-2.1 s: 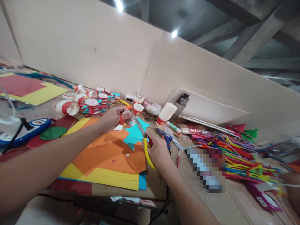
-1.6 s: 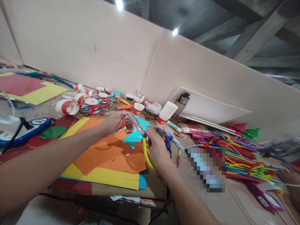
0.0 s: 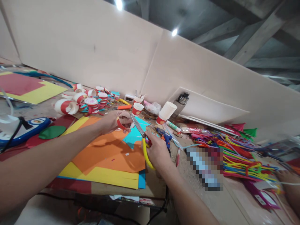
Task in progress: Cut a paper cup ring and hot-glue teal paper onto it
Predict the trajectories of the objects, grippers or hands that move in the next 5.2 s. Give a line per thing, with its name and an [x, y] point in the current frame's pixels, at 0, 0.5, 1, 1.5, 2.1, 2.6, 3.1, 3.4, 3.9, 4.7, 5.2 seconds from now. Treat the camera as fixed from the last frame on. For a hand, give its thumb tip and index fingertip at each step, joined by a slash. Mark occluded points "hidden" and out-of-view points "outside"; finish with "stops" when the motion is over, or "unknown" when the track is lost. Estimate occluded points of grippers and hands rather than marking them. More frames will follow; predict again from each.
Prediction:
scissors with yellow and red handles: [143, 136] [143, 136] [143, 136] [143, 136] [143, 136] [143, 137] [143, 142] [123, 158] [120, 162] stops
red and white paper cup ring: [124, 121] [126, 124] [125, 123] [127, 125] [126, 123] [124, 123] [114, 109] [113, 106] [113, 109] [115, 113] [115, 113]
left hand: [135, 121]/[131, 126] [136, 122]/[132, 124] [136, 121]/[131, 126] [136, 121]/[133, 125] [136, 121]/[130, 123] [135, 120]/[129, 125] [120, 110]/[117, 111] [119, 108]/[116, 107] [122, 107]/[117, 110] [125, 111]/[119, 112] [124, 112]/[118, 113]
right hand: [144, 142]/[142, 137] [142, 143]/[141, 135] [144, 143]/[142, 138] [141, 142]/[141, 135] [144, 143]/[142, 136] [143, 142]/[142, 135] [140, 144]/[138, 139] [126, 162]/[127, 157] [144, 136]/[141, 136] [146, 127]/[146, 129] [120, 143]/[116, 140]

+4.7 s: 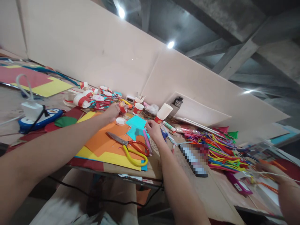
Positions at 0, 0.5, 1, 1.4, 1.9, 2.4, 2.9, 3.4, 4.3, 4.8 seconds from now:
scissors with yellow and red handles: [128, 147] [128, 147] [128, 147] [128, 147] [128, 147] [128, 147] [128, 147] [128, 147] [132, 143] [156, 118]
red and white paper cup ring: [122, 108] [123, 108] [123, 110] [123, 109] [131, 115] [133, 116] [137, 123] [136, 114] [121, 98] [137, 111]
left hand: [131, 107]/[125, 108] [130, 108]/[125, 109] [132, 110]/[127, 111] [130, 110]/[131, 108] [139, 114]/[137, 118] [140, 118]/[137, 125] [142, 122]/[137, 125] [137, 114]/[131, 116] [121, 98]/[120, 97] [139, 113]/[133, 113]
right hand: [147, 123]/[146, 125] [128, 132]/[124, 131] [131, 129]/[128, 130] [116, 159]/[104, 149] [145, 116]/[143, 122] [144, 117]/[139, 118] [142, 120]/[140, 123] [138, 127]/[136, 127] [136, 146]/[133, 136] [148, 121]/[150, 113]

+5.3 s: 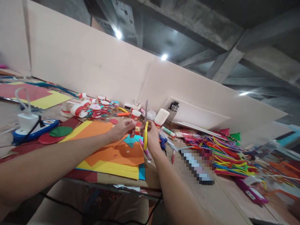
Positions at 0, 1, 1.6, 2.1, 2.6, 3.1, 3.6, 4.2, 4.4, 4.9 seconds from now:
scissors with yellow and red handles: [146, 126] [138, 129] stops
red and white paper cup ring: [133, 129] [124, 115] stops
left hand: [137, 124]/[134, 128] [131, 112]/[127, 116] [132, 113]/[127, 113] [131, 112]/[123, 114] [131, 113]/[124, 116] [130, 113]/[126, 114] [130, 113]/[128, 114] [128, 117]/[127, 117] [129, 116]/[126, 116] [130, 114]/[129, 116]
right hand: [139, 127]/[143, 121] [133, 130]/[134, 125] [133, 132]/[132, 124] [134, 133]/[132, 125] [135, 134]/[132, 127] [135, 134]/[133, 130] [135, 133]/[134, 125] [135, 134]/[133, 129] [136, 133]/[134, 130] [135, 133]/[134, 125]

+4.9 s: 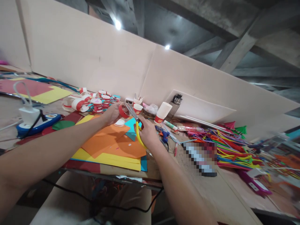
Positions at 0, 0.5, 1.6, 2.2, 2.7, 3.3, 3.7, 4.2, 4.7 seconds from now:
red and white paper cup ring: [124, 111] [123, 109] [123, 109] [121, 107] [122, 107] [120, 105] [121, 107] stops
left hand: [131, 107]/[130, 109] [131, 111]/[127, 111] [131, 108]/[127, 109] [130, 105]/[127, 106] [130, 107]/[127, 109] [127, 102]/[125, 105] [130, 107]/[127, 108] [129, 109]/[123, 109] [130, 106]/[129, 107]

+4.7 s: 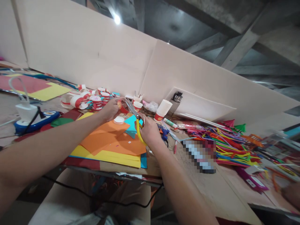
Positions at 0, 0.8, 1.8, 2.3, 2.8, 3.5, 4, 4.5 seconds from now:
left hand: [129, 104]/[129, 104] [128, 102]/[125, 102] [130, 103]/[126, 106] [132, 106]/[130, 107] [132, 105]/[128, 108] [131, 105]/[126, 110] [128, 99]/[125, 101] [131, 103]/[127, 107]

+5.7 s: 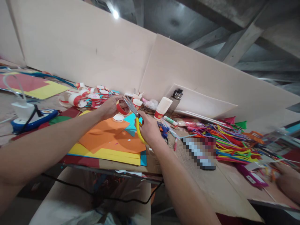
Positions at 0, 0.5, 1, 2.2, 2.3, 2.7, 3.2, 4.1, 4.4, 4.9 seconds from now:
scissors with yellow and red handles: [137, 117] [138, 117] hidden [146, 118] [146, 117] [148, 115] [150, 116] [149, 116] [147, 116] [148, 118]
red and white paper cup ring: [122, 107] [121, 105] [126, 110] [128, 111] [127, 111] [132, 115] [137, 114] [137, 115] [136, 117] [124, 100]
left hand: [131, 104]/[127, 106] [131, 107]/[127, 111] [131, 106]/[128, 105] [136, 109]/[132, 111] [135, 109]/[130, 109] [131, 116]/[131, 112] [136, 112]/[133, 113] [137, 122]/[141, 106] [137, 126]/[143, 112] [121, 93]/[126, 98]

